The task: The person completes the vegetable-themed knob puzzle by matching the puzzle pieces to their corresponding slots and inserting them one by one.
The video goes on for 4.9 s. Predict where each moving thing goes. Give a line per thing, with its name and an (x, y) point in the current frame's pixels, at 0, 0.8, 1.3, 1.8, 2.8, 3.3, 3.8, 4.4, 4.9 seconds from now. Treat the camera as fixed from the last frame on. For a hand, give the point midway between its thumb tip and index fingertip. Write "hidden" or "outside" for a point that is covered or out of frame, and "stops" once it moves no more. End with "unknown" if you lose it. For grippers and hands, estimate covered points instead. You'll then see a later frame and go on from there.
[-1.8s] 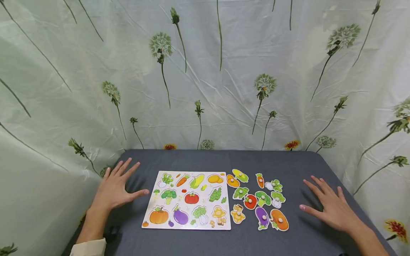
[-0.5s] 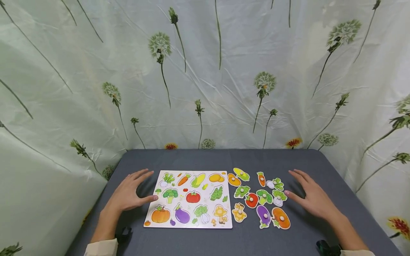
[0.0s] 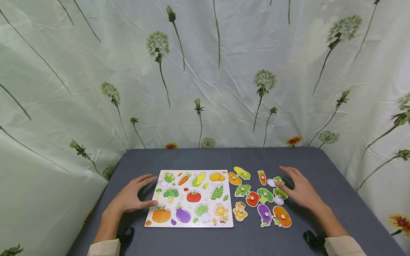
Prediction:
white radish puzzle piece with green leaves: (275, 182) (275, 182) (273, 181) (267, 177) (232, 172) (213, 174) (190, 175) (171, 179) (166, 181)
right hand: (278, 176) (274, 183) (273, 182) (266, 177) (230, 173) (211, 173) (188, 176) (169, 180) (162, 182)

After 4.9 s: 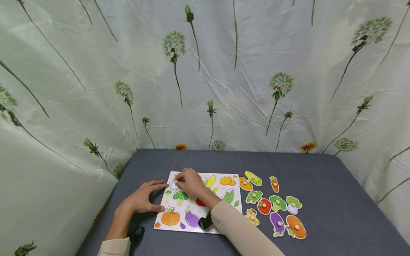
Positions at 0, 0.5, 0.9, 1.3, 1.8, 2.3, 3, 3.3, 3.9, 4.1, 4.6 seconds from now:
right hand: (172, 183) (172, 182) (174, 181) (187, 178) (207, 178) (234, 177) (269, 179) (274, 183) stops

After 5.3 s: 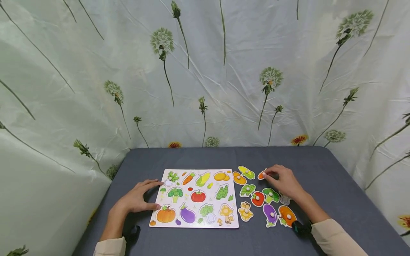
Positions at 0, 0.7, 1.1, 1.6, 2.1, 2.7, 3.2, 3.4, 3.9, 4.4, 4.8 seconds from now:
orange carrot puzzle piece: (263, 174) (247, 172) (234, 170) (216, 170) (200, 172) (189, 179) stops
right hand: (263, 177) (246, 174) (233, 172) (214, 172) (197, 173) (187, 178) (184, 180) (184, 181) (184, 181) (193, 177) (204, 176)

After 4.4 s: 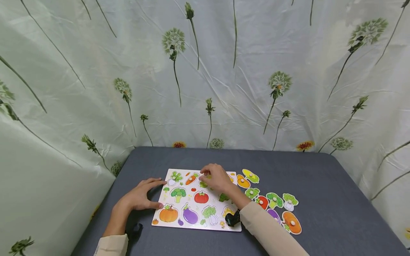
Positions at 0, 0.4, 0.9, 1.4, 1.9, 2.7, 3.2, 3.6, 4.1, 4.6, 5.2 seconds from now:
yellow corn puzzle piece: (250, 176) (250, 176) (250, 176) (250, 176) (250, 176) (252, 177) (258, 176) (258, 176) (251, 174) (241, 173) (224, 174)
right hand: (198, 178) (208, 177) (228, 172) (247, 174) (250, 177) (250, 177) (256, 176) (257, 177) (251, 175) (240, 174) (223, 174)

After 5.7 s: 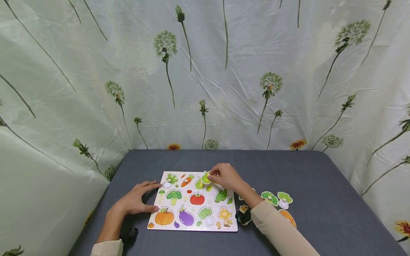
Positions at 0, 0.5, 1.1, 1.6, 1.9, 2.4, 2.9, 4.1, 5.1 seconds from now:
right hand: (207, 178) (201, 182) (200, 183) (200, 184) (206, 179) (221, 174) (238, 174) (235, 182) (239, 179)

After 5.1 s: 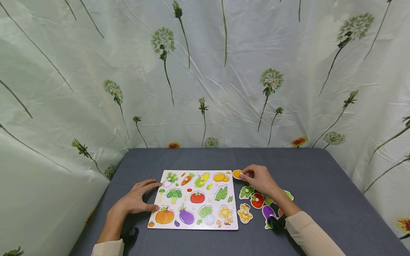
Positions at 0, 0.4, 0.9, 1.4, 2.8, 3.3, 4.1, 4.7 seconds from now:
orange-brown potato puzzle piece: (240, 175) (233, 172) (224, 173) (219, 176) stops
right hand: (240, 177) (232, 176) (222, 176) (218, 178) (230, 179) (242, 180) (264, 189) (270, 197)

